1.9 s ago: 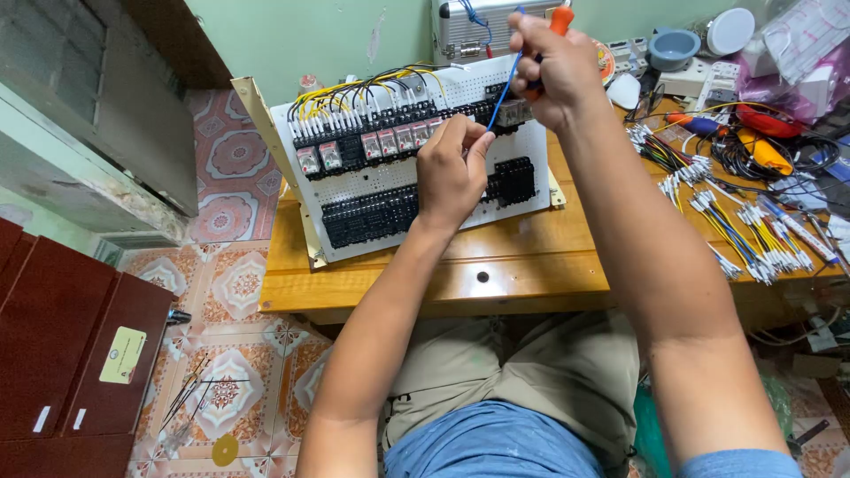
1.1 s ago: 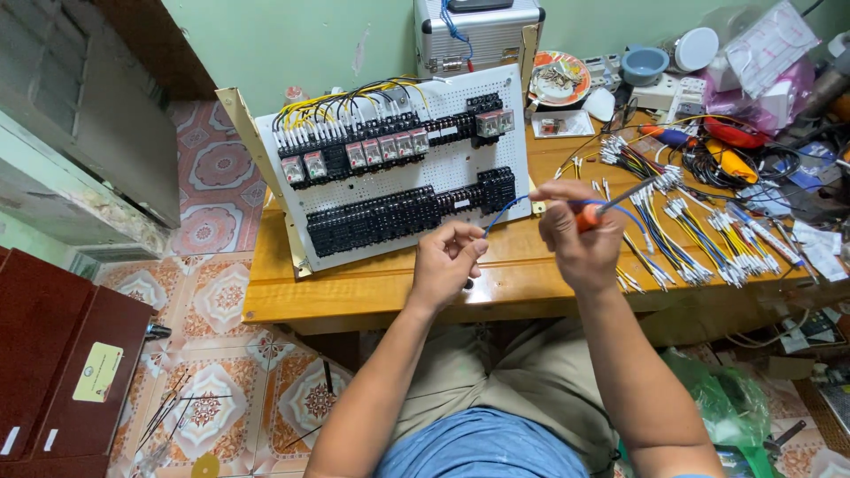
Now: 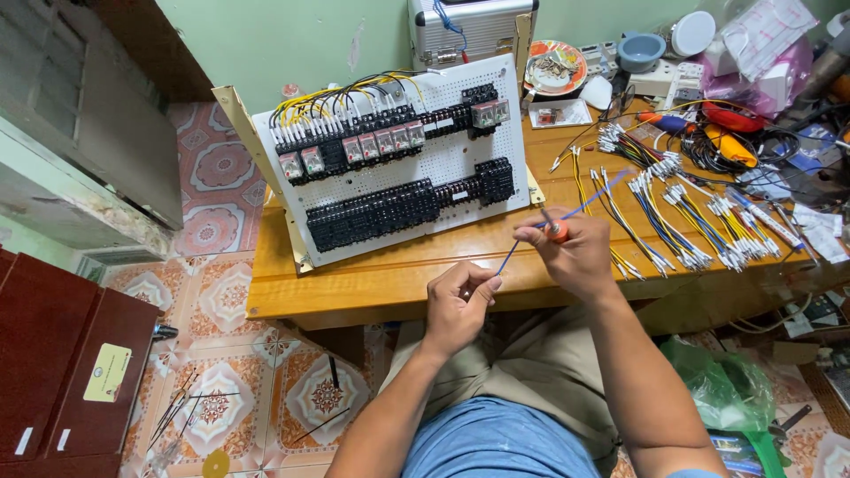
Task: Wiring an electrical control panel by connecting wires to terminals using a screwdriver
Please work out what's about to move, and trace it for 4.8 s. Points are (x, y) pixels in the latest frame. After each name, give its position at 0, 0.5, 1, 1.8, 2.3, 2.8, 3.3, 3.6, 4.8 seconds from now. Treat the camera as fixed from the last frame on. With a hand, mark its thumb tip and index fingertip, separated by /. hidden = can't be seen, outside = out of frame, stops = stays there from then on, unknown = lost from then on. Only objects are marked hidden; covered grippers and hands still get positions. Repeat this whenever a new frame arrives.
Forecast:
orange and blue screwdriver: (558, 232) (626, 182) (657, 183) (684, 264) (687, 301) (692, 310) (714, 340) (736, 361) (693, 287)
long blue wire: (547, 223) (564, 207) (564, 218) (549, 275) (552, 292) (553, 302) (558, 304) (600, 277) (591, 219)
left hand: (499, 276)/(496, 276) (508, 289)/(506, 288) (482, 277)/(483, 275) (464, 277)/(464, 281) (466, 287)/(461, 285) (464, 285)/(464, 285) (467, 280)/(463, 276) (537, 211)/(535, 215) (576, 162)/(570, 153)
right hand: (515, 231)/(519, 233) (574, 181)/(580, 182) (597, 181)/(604, 188) (641, 263)/(641, 274) (637, 297)/(639, 300) (647, 308)/(639, 316) (653, 332)/(656, 329) (680, 351)/(679, 342) (652, 272)/(656, 267)

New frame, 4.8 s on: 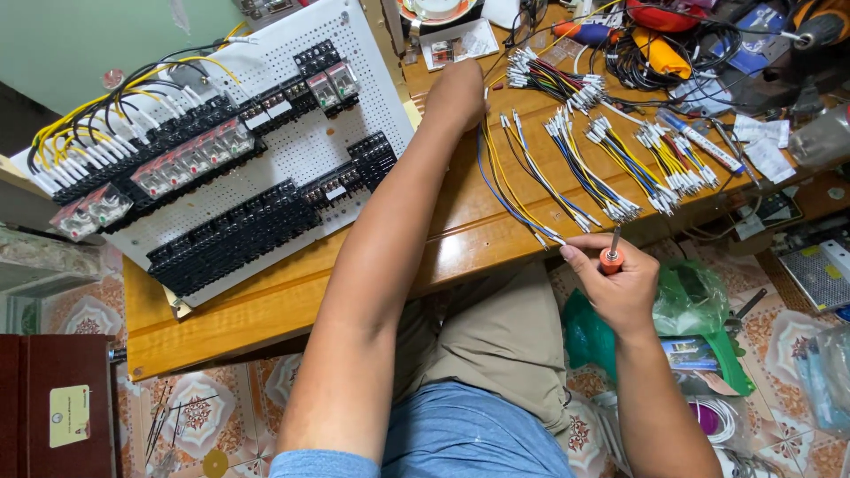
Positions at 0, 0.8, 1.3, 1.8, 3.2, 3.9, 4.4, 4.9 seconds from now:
orange and blue screwdriver: (611, 260) (605, 273) (567, 243) (228, 237) hidden hidden hidden hidden
long blue wire: (494, 193) (487, 192) (330, 246) stops
left hand: (483, 109)/(474, 98) (473, 92)/(476, 61) (289, 130)/(281, 110) (129, 109)/(106, 118) (111, 128)/(114, 123) (92, 111)/(76, 111) (94, 134)/(80, 115) (88, 128)/(74, 116)
right hand: (567, 247)/(571, 241) (569, 252)/(578, 240) (548, 266)/(571, 229) (236, 245)/(246, 223) (27, 236)/(15, 240) (31, 217)/(17, 228) (41, 208)/outside (69, 210)/outside

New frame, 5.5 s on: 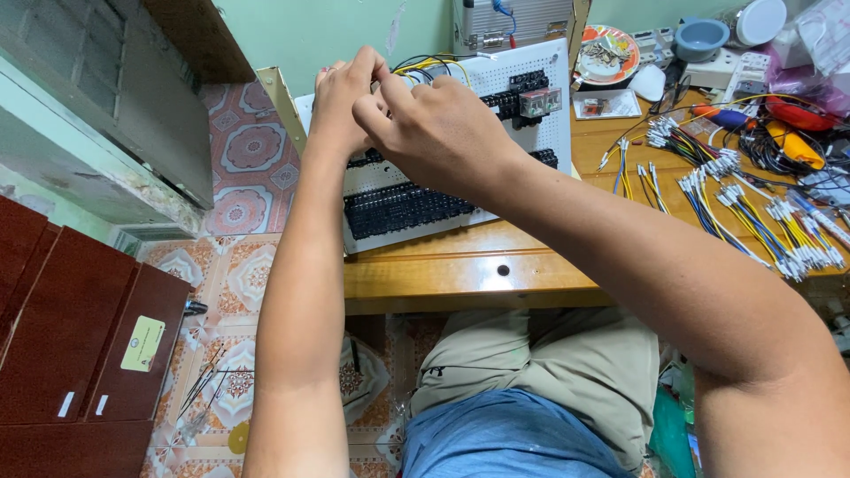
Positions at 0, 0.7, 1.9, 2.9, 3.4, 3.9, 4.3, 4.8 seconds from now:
orange and blue screwdriver: hidden (435, 83) (469, 97) hidden hidden hidden hidden hidden
left hand: (382, 92)/(377, 82) (393, 84)/(382, 82) (395, 87)/(392, 80) (440, 50)/(425, 53) (438, 39)/(424, 38) (381, 175)/(394, 176) (457, 247)/(466, 252) (477, 255)/(476, 259)
right hand: (381, 123)/(377, 107) (430, 73)/(452, 69) (471, 95)/(485, 85) (476, 96)/(468, 96) (471, 116)/(474, 130) (459, 119)/(466, 89) (448, 125)/(469, 84) (444, 106)/(469, 74)

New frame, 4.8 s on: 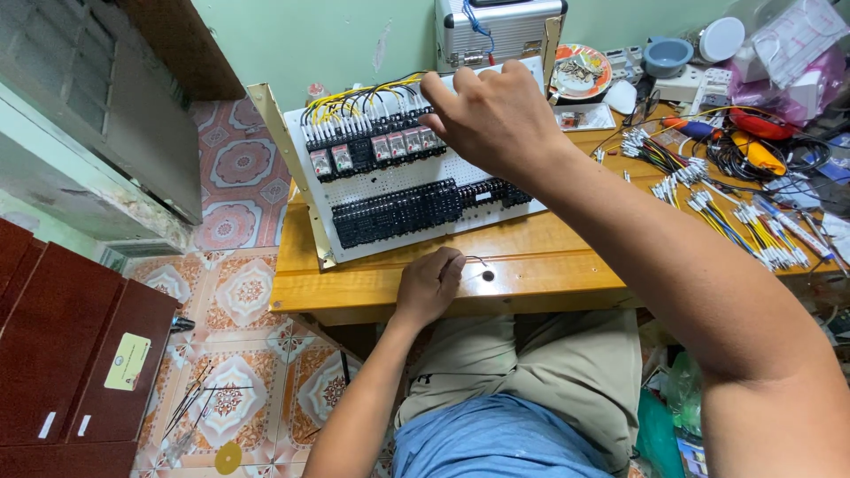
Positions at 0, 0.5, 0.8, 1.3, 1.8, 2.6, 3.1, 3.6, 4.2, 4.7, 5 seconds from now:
orange and blue screwdriver: hidden hidden hidden (450, 111) (576, 243) (568, 229) (572, 234) (563, 236) (558, 238) (583, 232) (588, 231)
short black wire: (467, 258) (468, 259) (468, 257) (469, 256) (459, 245) (514, 237) (514, 237) (516, 246) (518, 244) (528, 242) (523, 236)
left hand: (459, 260)/(460, 264) (462, 261)/(461, 263) (461, 261)/(461, 262) (462, 259)/(463, 266) (454, 251)/(460, 249) (505, 246)/(507, 242) (502, 239)/(497, 241) (509, 252)/(506, 252) (510, 258)/(507, 263) (513, 266)/(512, 270) (502, 249)/(500, 252)
right hand: (423, 117)/(445, 89) (445, 101)/(432, 80) (452, 102)/(437, 81) (448, 106)/(472, 109) (552, 266)/(549, 234) (532, 222)/(536, 229) (533, 229)/(535, 234) (521, 239)/(524, 231) (519, 236)/(523, 231) (543, 222)/(548, 223) (551, 219)/(555, 221)

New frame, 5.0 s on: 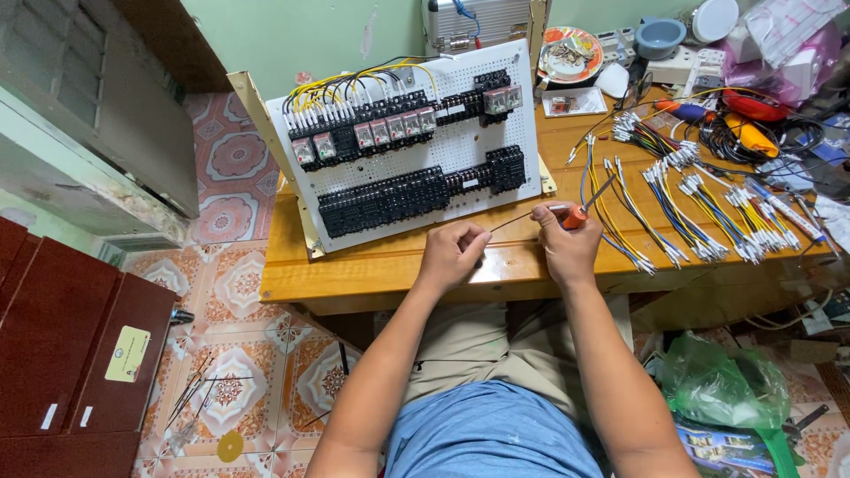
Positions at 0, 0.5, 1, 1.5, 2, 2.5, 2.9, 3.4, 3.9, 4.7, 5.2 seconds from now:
orange and blue screwdriver: (575, 216) (580, 219) (582, 220) (588, 218) (587, 219) (587, 220) (587, 221) (585, 220) (612, 264) (611, 282) (611, 287)
short black wire: (510, 222) (505, 218) (507, 219) (508, 216) (507, 216) (507, 215) (507, 215) (507, 215) (526, 251) (529, 235) (541, 231)
left hand: (488, 236)/(486, 238) (475, 226)/(475, 222) (476, 227)/(477, 224) (473, 223)/(471, 219) (470, 223)/(468, 224) (469, 222)/(466, 223) (471, 223)/(467, 225) (469, 222)/(466, 223) (486, 237)/(483, 231) (534, 233)/(530, 228) (543, 224)/(541, 226)
right hand: (538, 204)/(542, 206) (535, 210)/(539, 212) (537, 211)/(541, 215) (545, 206)/(553, 214) (542, 209)/(549, 213) (539, 210)/(546, 214) (540, 210)/(548, 215) (539, 210)/(543, 211) (568, 265)/(569, 255) (560, 271)/(563, 263) (566, 278)/(570, 271)

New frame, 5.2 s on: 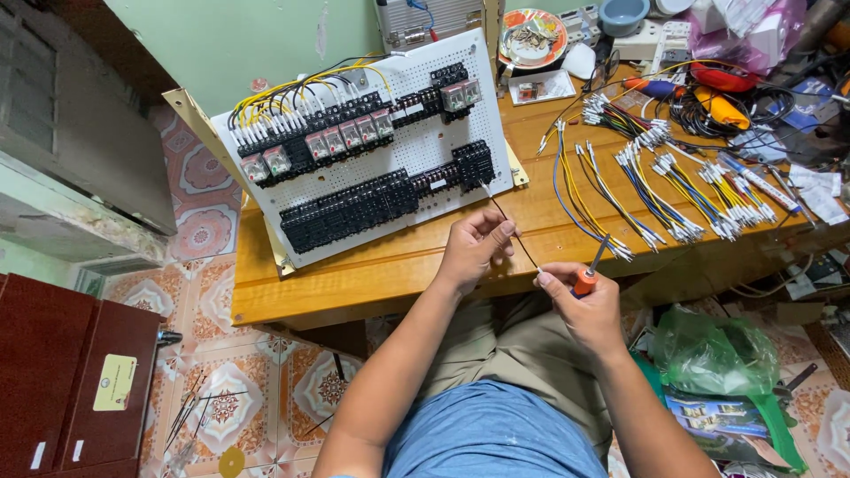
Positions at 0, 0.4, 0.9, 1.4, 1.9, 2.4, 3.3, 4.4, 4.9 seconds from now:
orange and blue screwdriver: (586, 280) (580, 288) (658, 281) (774, 238) (794, 226) (791, 227) (553, 196) (300, 126) hidden
short black wire: (511, 228) (514, 238) (597, 242) (702, 206) (729, 206) hidden hidden hidden hidden
left hand: (513, 222)/(511, 223) (515, 228)/(513, 233) (514, 233)/(516, 229) (519, 235)/(520, 240) (519, 236)/(521, 239) (516, 236)/(517, 239) (190, 119)/(195, 113) (277, 109)/(295, 99) (305, 100)/(300, 98)
right hand: (540, 274)/(544, 267) (540, 286)/(539, 284) (611, 268)/(612, 266) (725, 234)/(727, 235) (747, 226)/(755, 227) (750, 226)/(757, 228) (558, 219)/(572, 180) (307, 127)/(304, 123) (306, 138)/(272, 142)

